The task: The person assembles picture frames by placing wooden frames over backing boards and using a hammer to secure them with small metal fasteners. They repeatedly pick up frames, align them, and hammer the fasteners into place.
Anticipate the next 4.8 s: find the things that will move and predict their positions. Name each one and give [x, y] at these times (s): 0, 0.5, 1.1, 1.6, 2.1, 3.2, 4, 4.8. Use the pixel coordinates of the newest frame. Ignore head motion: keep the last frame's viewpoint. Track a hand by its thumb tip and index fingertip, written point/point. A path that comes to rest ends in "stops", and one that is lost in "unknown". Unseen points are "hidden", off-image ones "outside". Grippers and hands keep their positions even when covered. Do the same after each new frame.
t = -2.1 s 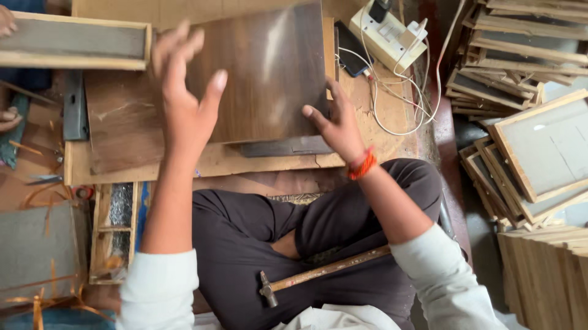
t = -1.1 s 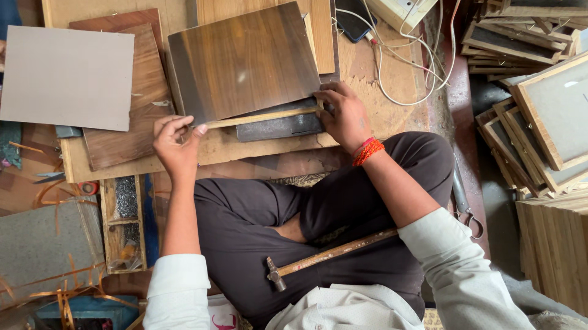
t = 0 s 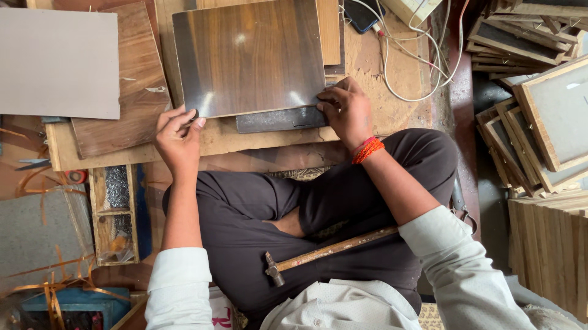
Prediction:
dark wood-grain backing board: [249, 59] [249, 57] [246, 53] [245, 60] [244, 70] [251, 70] [249, 72] [257, 61]
wooden-handled hammer: [331, 250] [331, 250] [331, 250] [331, 250] [331, 250] [346, 137] stops
left hand: [202, 119]/[194, 110] [204, 118]/[195, 109] [205, 110]/[196, 98] [125, 192]/[121, 186] [118, 188]/[112, 190] [310, 106]/[306, 97] [296, 101]/[308, 78] [250, 114]/[241, 90]
right hand: [319, 105]/[320, 95] [322, 105]/[320, 94] [330, 95]/[328, 88] [322, 100]/[324, 92] [331, 158]/[332, 143] [363, 184]/[362, 159] [360, 187]/[363, 168] [356, 187]/[356, 157]

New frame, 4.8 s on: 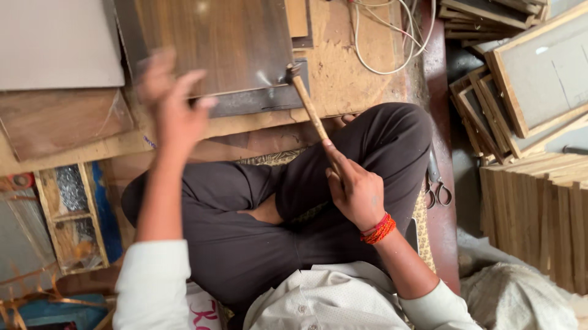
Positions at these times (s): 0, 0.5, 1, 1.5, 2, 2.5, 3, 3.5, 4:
dark wood-grain backing board: [210, 39] [251, 32] [236, 25] [232, 27] [232, 27] [247, 22] [246, 35] [245, 39] [244, 32]
wooden-handled hammer: [317, 124] [284, 121] [275, 110] [275, 106] [274, 115] [268, 114] [250, 125] [243, 120] [250, 129]
left hand: [211, 99]/[197, 73] [200, 101]/[192, 85] [173, 103]/[165, 83] [81, 190]/[78, 180] [108, 135]/[103, 132] [202, 88]/[195, 86] [207, 93]/[200, 89] [184, 89]/[188, 72] [184, 90]/[189, 71]
right hand: [329, 172]/[327, 140] [304, 167]/[300, 135] [297, 160]/[291, 130] [294, 154]/[287, 124] [294, 158]/[285, 130] [287, 161]/[280, 132] [277, 168]/[264, 141] [276, 166]/[264, 148] [281, 169]/[263, 142]

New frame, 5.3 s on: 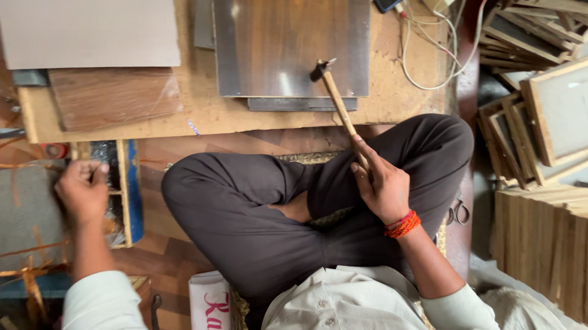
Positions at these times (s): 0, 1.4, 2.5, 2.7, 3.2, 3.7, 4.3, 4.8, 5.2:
dark wood-grain backing board: [292, 41] [296, 54] [307, 21] [306, 19] [270, 18] [272, 19] [280, 24] [276, 42] [273, 50]
wooden-handled hammer: [344, 117] [369, 144] [334, 230] [339, 240] [339, 240] [339, 240] [339, 240] [356, 193] [366, 125]
left hand: [105, 160]/[100, 160] [284, 89]/[298, 62] [250, 116]/[267, 93] [149, 128]/[148, 113] unknown
right hand: [355, 166]/[358, 136] [365, 179]/[364, 158] [361, 249]/[350, 230] [373, 144]/[377, 117] [325, 99]/[325, 85] [316, 100]/[316, 90] [334, 140]/[329, 115] [368, 225]/[371, 186] [373, 173]/[382, 141]

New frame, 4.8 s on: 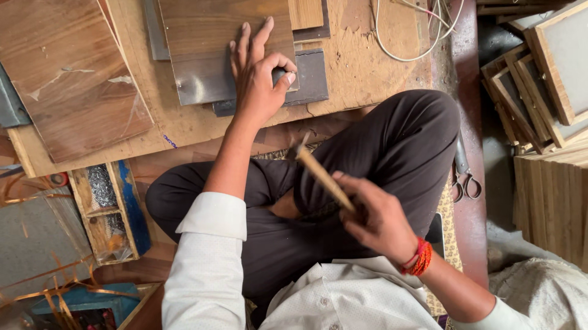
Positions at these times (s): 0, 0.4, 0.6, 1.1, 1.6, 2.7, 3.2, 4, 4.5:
dark wood-grain backing board: [228, 41] [229, 50] [229, 45] [229, 48] [230, 51] [233, 61] [232, 62] [232, 68] [233, 63]
wooden-handled hammer: [331, 186] [335, 113] [338, 109] [327, 119] [347, 120] [326, 115] [316, 125] [336, 124] [318, 124]
left hand: [293, 77]/[288, 75] [294, 76]/[290, 77] [293, 76]/[290, 77] [285, 68]/[281, 71] [282, 67]/[277, 70] [266, 92]/[262, 90] [278, 90]/[270, 89] [274, 105]/[264, 77] [272, 105]/[266, 78]
right hand: [348, 217]/[342, 179] [351, 162]/[352, 128] [350, 158]/[353, 123] [342, 166]/[338, 132] [348, 160]/[355, 137] [339, 158]/[339, 121] [335, 169]/[330, 136] [342, 163]/[347, 143] [337, 166]/[327, 134]

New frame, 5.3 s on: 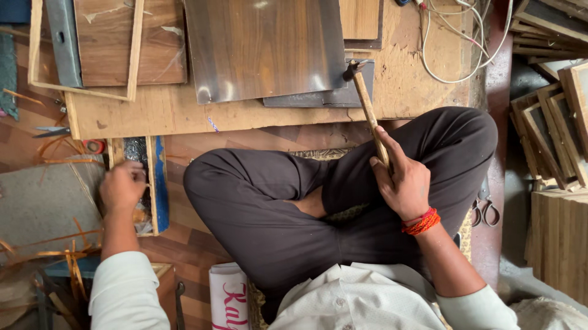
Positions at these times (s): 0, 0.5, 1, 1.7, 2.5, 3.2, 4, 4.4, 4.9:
dark wood-grain backing board: [265, 44] [265, 44] [265, 44] [261, 55] [261, 67] [262, 65] [268, 45] [293, 42] [294, 55]
wooden-handled hammer: [370, 119] [371, 125] [367, 124] [367, 126] [374, 126] [364, 124] [392, 131] [383, 134] [376, 133]
left hand: [141, 170]/[141, 162] [142, 165]/[139, 165] [130, 167]/[133, 164] [323, 80]/[321, 79] [326, 91]/[321, 90] [315, 91]/[324, 44] [342, 90]/[331, 50] [249, 117]/[251, 100] [145, 174]/[144, 167]
right hand: [374, 161]/[382, 127] [373, 162]/[378, 129] [372, 166]/[377, 132] [371, 166]/[377, 132] [381, 169]/[389, 141] [385, 169]/[378, 138] [391, 178]/[406, 145] [384, 178]/[397, 146] [380, 175]/[389, 144]

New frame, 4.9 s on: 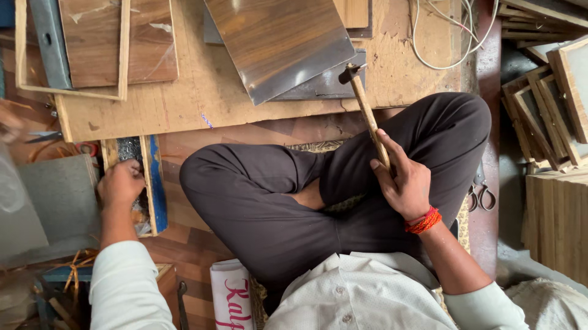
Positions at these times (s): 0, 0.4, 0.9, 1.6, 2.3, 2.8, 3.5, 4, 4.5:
dark wood-grain backing board: [280, 39] [280, 39] [280, 39] [287, 58] [285, 57] [286, 51] [285, 51] [283, 36] [411, 36]
wooden-handled hammer: [368, 121] [369, 122] [371, 124] [363, 112] [363, 100] [342, 107] [352, 124] [340, 214] [359, 239]
left hand: [142, 174]/[140, 167] [138, 162]/[132, 164] [161, 118]/[158, 113] [307, 76]/[301, 72] [305, 76]/[301, 71] [292, 77]/[300, 50] [293, 77]/[296, 41] [253, 85]/[251, 81] [290, 117]/[283, 105]
right hand: [374, 162]/[382, 130] [374, 163]/[382, 131] [374, 164]/[382, 132] [371, 157]/[375, 123] [364, 144]/[374, 110] [357, 151]/[351, 122] [359, 166]/[358, 128] [364, 236]/[354, 213] [525, 151]/[474, 103]

